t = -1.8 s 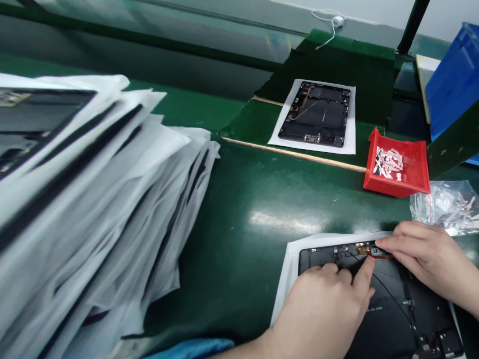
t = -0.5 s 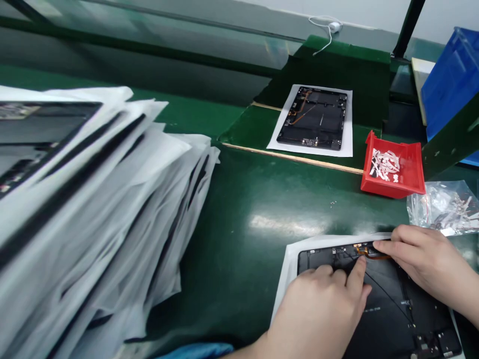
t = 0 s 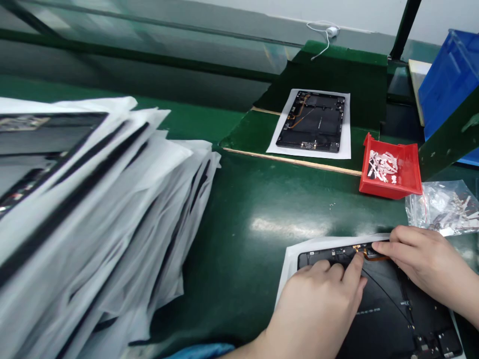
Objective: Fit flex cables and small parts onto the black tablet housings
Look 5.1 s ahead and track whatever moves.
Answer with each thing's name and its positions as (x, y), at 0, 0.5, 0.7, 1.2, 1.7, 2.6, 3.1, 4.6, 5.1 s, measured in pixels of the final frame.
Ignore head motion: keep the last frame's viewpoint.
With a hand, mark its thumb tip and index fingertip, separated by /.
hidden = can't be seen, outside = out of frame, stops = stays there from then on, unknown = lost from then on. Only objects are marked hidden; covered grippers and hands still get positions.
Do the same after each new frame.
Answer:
left hand: (353, 280)/(360, 257) (348, 276)/(355, 256) (348, 275)/(355, 256) (343, 250)/(346, 247) (348, 247)/(351, 249) (349, 247)/(351, 249) (348, 247)/(351, 250) (349, 261)/(357, 257) (349, 260)/(354, 259)
right hand: (390, 248)/(374, 247) (390, 249)/(374, 248) (390, 250)/(373, 248) (389, 250)/(373, 249) (392, 250)/(374, 250) (391, 251)/(374, 249) (392, 252)/(375, 249) (398, 294)/(384, 228) (391, 242)/(381, 261)

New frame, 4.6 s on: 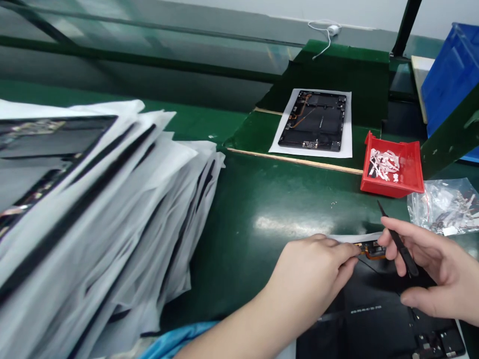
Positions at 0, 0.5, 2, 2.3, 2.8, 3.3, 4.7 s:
black tweezers: (400, 244) (399, 239) (390, 240) (390, 241) stops
orange flex cable: (374, 257) (374, 258) (369, 255) stops
left hand: (350, 259)/(359, 255) (350, 258)/(355, 257) (349, 246)/(354, 247) (354, 247)/(358, 246) stops
right hand: (399, 292)/(384, 227) (392, 240)/(382, 259) (383, 244)/(378, 263) (382, 244)/(376, 261) stops

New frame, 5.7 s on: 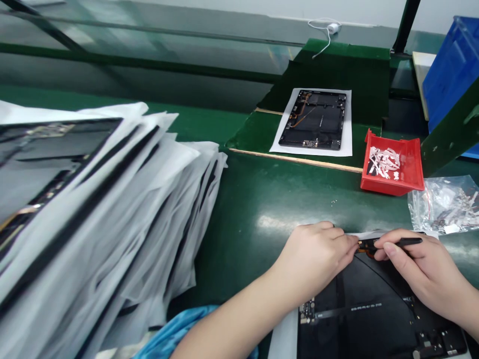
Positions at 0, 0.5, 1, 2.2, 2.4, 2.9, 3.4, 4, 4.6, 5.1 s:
black tweezers: (391, 241) (391, 243) (391, 241) (395, 238) (395, 238) (395, 248) (398, 261) (399, 251) (399, 246) (397, 246)
left hand: (357, 244)/(356, 244) (356, 243)/(354, 244) (356, 244)/(356, 244) (359, 255)/(355, 259) (360, 254)/(355, 258) (359, 254)/(355, 256) (358, 253)/(355, 256) (357, 248)/(355, 251) (355, 248)/(355, 248) (352, 243)/(354, 248)
right hand: (384, 245)/(376, 261) (383, 247)/(376, 261) (383, 246)/(375, 260) (389, 241)/(385, 263) (390, 242)/(386, 262) (389, 251)/(381, 257) (389, 260)/(378, 265) (392, 252)/(382, 256) stops

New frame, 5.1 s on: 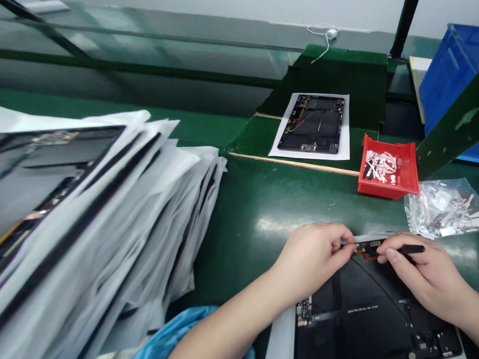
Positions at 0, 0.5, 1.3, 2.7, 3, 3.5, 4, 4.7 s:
black tweezers: (394, 249) (389, 254) (389, 253) (386, 260) (392, 253) hidden hidden hidden
right hand: (386, 252)/(380, 261) (381, 258)/(371, 261) (382, 256)/(371, 260) (377, 266)/(372, 280) (382, 263)/(370, 262) (391, 289)/(375, 279) (364, 313)/(363, 288) (361, 306)/(361, 281)

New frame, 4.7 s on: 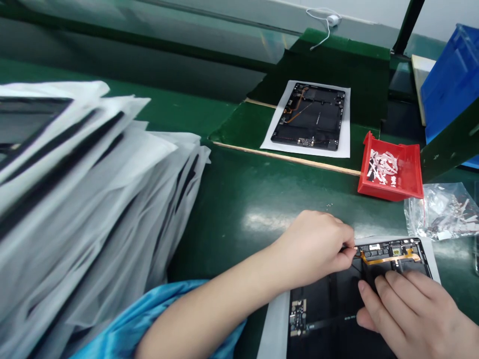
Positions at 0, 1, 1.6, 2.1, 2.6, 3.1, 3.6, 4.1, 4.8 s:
black tweezers: hidden (394, 300) (389, 294) (373, 273) (370, 268) (369, 266) (369, 267) (381, 264) (400, 259)
left hand: (347, 251)/(345, 255) (347, 251)/(346, 255) (345, 251)/(343, 257) (345, 251)/(346, 256) (358, 260)/(348, 266) (362, 264)/(349, 266) (352, 277)/(356, 265) (347, 293)/(358, 264) (347, 295)/(357, 269)
right hand: (361, 315)/(360, 287) (379, 294)/(369, 287) (374, 288)/(366, 280) (370, 294)/(363, 280) (369, 294)/(362, 279) (368, 294)/(362, 278) (367, 291)/(361, 277) (371, 285)/(363, 277) (381, 259)/(377, 264)

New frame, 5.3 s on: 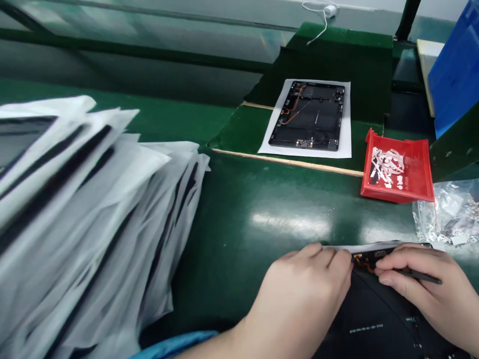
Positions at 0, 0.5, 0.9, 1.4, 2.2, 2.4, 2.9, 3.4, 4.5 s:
black tweezers: (404, 271) (405, 273) (405, 271) (416, 274) (413, 280) (407, 264) (398, 248) (395, 246) (400, 243)
left hand: (342, 263)/(342, 271) (346, 258)/(350, 263) (356, 256)/(359, 258) (356, 256)/(358, 259) (355, 256)/(358, 260) (354, 257)/(358, 261) stops
right hand: (383, 273)/(375, 273) (385, 275)/(375, 274) (384, 271)/(376, 272) (394, 267)/(391, 280) (388, 282)/(381, 285) (384, 267)/(378, 270) (380, 250)/(376, 259) (379, 251)/(375, 260) (380, 244)/(382, 260)

